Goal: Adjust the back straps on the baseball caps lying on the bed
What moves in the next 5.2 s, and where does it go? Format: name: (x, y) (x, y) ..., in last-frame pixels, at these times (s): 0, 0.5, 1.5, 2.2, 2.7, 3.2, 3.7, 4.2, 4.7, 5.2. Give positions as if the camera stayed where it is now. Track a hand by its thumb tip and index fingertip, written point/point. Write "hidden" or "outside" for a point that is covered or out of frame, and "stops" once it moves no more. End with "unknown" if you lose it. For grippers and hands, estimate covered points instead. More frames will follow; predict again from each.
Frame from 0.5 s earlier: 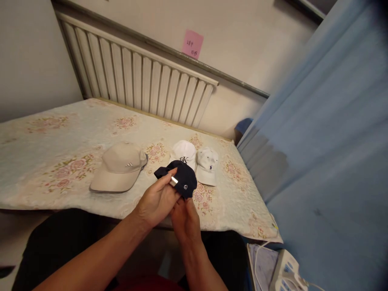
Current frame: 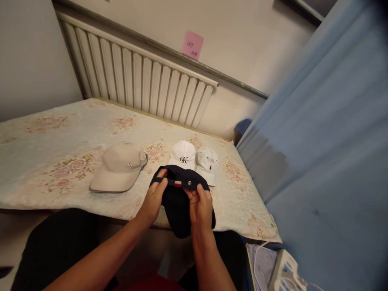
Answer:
navy baseball cap: (181, 196) (181, 193) (181, 203) (180, 203) (180, 203) (180, 203) stops
left hand: (168, 178)/(169, 169) (171, 198)/(170, 200) (174, 194)/(169, 196) (172, 194)/(169, 197) (173, 197)/(168, 203) (173, 199)/(167, 204) (173, 200)/(169, 203) (171, 202)/(167, 205) (172, 209)/(170, 204) (171, 209)/(169, 207)
right hand: (199, 184)/(196, 186) (191, 186)/(192, 192) (182, 196)/(183, 196) (177, 200)/(177, 194) (177, 200)/(179, 194) (176, 202)/(177, 196) (175, 203)/(177, 196) (174, 204)/(176, 195) (177, 204)/(177, 193) (173, 207)/(175, 197)

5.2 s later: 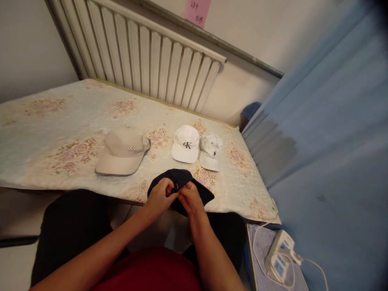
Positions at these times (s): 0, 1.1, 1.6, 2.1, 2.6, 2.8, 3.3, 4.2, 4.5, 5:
navy baseball cap: (181, 187) (180, 186) (179, 186) (180, 185) (182, 184) (180, 182) (181, 176) stops
left hand: (175, 192)/(173, 190) (173, 190)/(171, 191) (169, 187)/(170, 188) (172, 195)/(172, 195) (167, 183)/(176, 181) (167, 171)/(172, 165) (173, 169)/(174, 156) (163, 167)/(168, 160) (160, 166)/(166, 159) (159, 165)/(167, 156)
right hand: (177, 190)/(179, 181) (177, 188)/(178, 181) (180, 181)/(178, 184) (177, 180)/(182, 188) (179, 175)/(182, 175) (181, 174)/(183, 172) (194, 171)/(191, 168) (200, 171)/(195, 165) (202, 171)/(197, 166) (204, 172)/(199, 165)

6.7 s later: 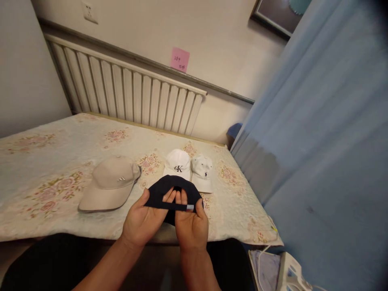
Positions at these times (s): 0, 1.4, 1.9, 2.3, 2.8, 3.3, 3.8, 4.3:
navy baseball cap: (173, 196) (173, 198) (173, 198) (175, 196) (175, 198) (162, 192) (159, 197) (145, 204)
left hand: (148, 189)/(166, 185) (156, 192)/(167, 181) (162, 196)/(171, 186) (156, 193)/(163, 183) (167, 199)/(177, 190) (123, 188)/(144, 177) (139, 181)/(155, 183) (140, 188)/(150, 189)
right hand: (199, 196)/(193, 191) (193, 200)/(194, 189) (194, 202)/(192, 190) (197, 198)/(197, 187) (181, 202)/(175, 201) (186, 195)/(185, 186) (183, 194)/(180, 188) (165, 200)/(165, 194)

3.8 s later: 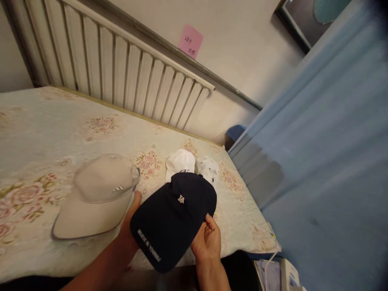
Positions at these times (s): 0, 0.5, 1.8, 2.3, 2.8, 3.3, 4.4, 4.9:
navy baseball cap: (176, 216) (160, 227) (152, 219) (154, 224) stops
left hand: (148, 193)/(169, 197) (151, 204)/(164, 205) unknown
right hand: (206, 211)/(201, 204) (187, 222)/(183, 212) (139, 243)/(132, 222) (166, 217)/(168, 199) (155, 220)/(155, 201) (164, 219)/(165, 199) (162, 228)/(164, 207) (148, 229)/(148, 208)

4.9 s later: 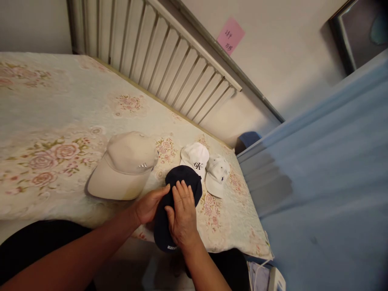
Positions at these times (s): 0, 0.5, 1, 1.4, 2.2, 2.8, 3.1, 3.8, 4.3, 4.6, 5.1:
left hand: (172, 187)/(182, 188) (170, 202)/(184, 192) (171, 189)/(178, 192) stops
right hand: (169, 206)/(172, 187) (182, 204)/(185, 187) (173, 207)/(174, 190) (170, 205)/(171, 187) (183, 206)/(190, 188) (174, 209)/(180, 189) (188, 202)/(196, 186) (186, 205)/(195, 188) unknown

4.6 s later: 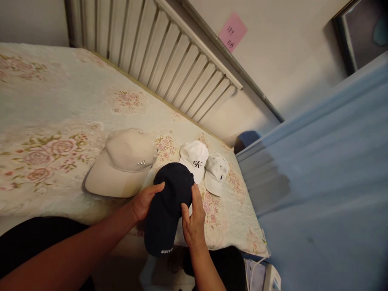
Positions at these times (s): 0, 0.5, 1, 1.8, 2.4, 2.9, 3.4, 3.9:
left hand: (167, 186)/(180, 190) (167, 186)/(180, 191) (167, 186)/(179, 191) (166, 182)/(179, 190) (166, 180)/(180, 188) (161, 173)/(181, 181) (164, 176)/(178, 182) (165, 176)/(182, 185)
right hand: (185, 203)/(193, 187) (184, 204)/(194, 187) (182, 204)/(192, 186) (180, 199)/(188, 181) (167, 202)/(172, 182) (181, 200)/(187, 183) (166, 203)/(170, 182) (181, 201)/(186, 185)

